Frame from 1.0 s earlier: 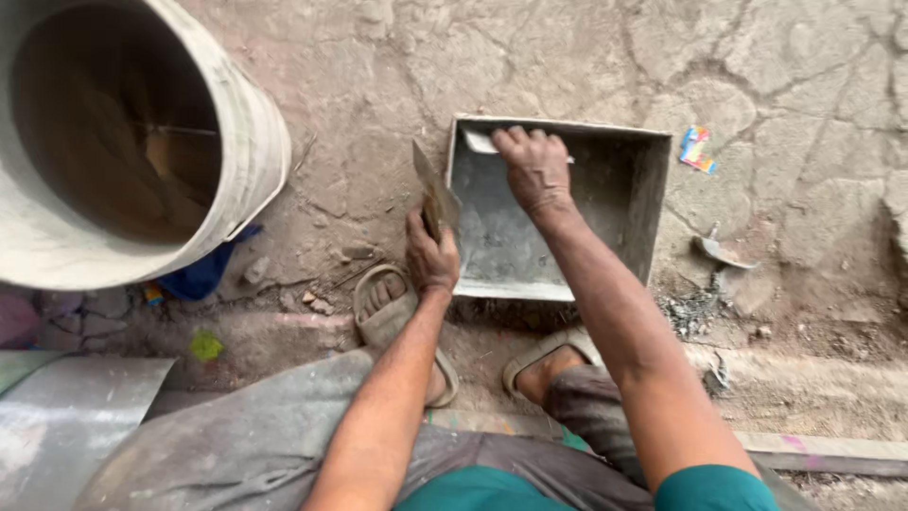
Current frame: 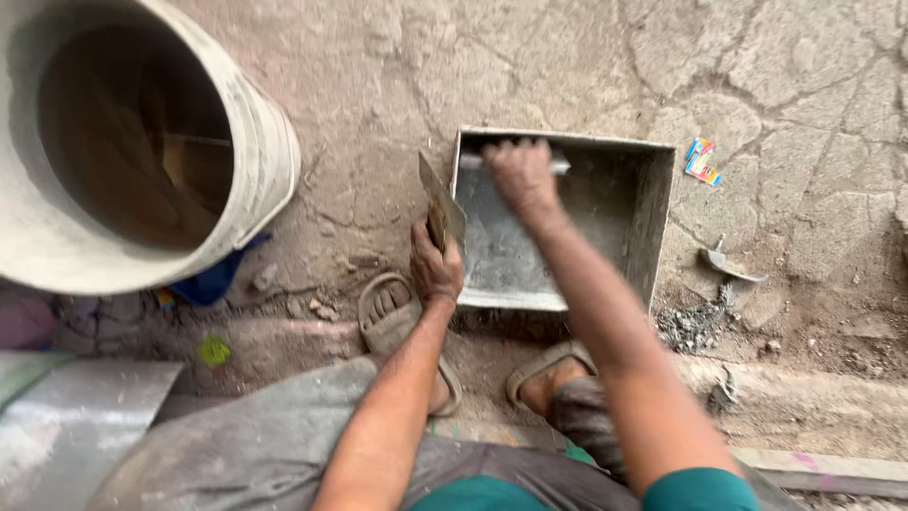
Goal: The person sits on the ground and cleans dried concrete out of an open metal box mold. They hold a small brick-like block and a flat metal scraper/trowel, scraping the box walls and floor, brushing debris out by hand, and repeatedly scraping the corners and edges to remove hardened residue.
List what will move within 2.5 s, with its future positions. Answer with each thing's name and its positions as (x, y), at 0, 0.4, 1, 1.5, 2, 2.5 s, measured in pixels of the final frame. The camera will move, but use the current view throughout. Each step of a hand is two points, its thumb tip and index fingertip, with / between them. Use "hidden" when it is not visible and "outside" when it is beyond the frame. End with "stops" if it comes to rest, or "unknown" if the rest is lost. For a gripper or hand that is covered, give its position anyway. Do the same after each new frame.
open metal box mold: (560, 221) (560, 223) (548, 219) (510, 201) (583, 201) (573, 192)
thin metal scraper blade: (441, 203) (436, 200) (413, 177) (396, 153) (533, 308) (460, 162)
flat rectangular metal scraper: (514, 163) (514, 172) (535, 216) (639, 225) (731, 211) (644, 200)
left hand: (448, 234)/(429, 215) (444, 237)/(427, 213) (435, 194)/(415, 188) (418, 189)/(418, 194) (553, 310)/(541, 314) (475, 183)/(460, 172)
right hand: (506, 157)/(493, 154) (496, 178)/(488, 175) (546, 226)/(541, 212) (651, 221)/(660, 203) (750, 205)/(766, 186) (613, 215)/(659, 198)

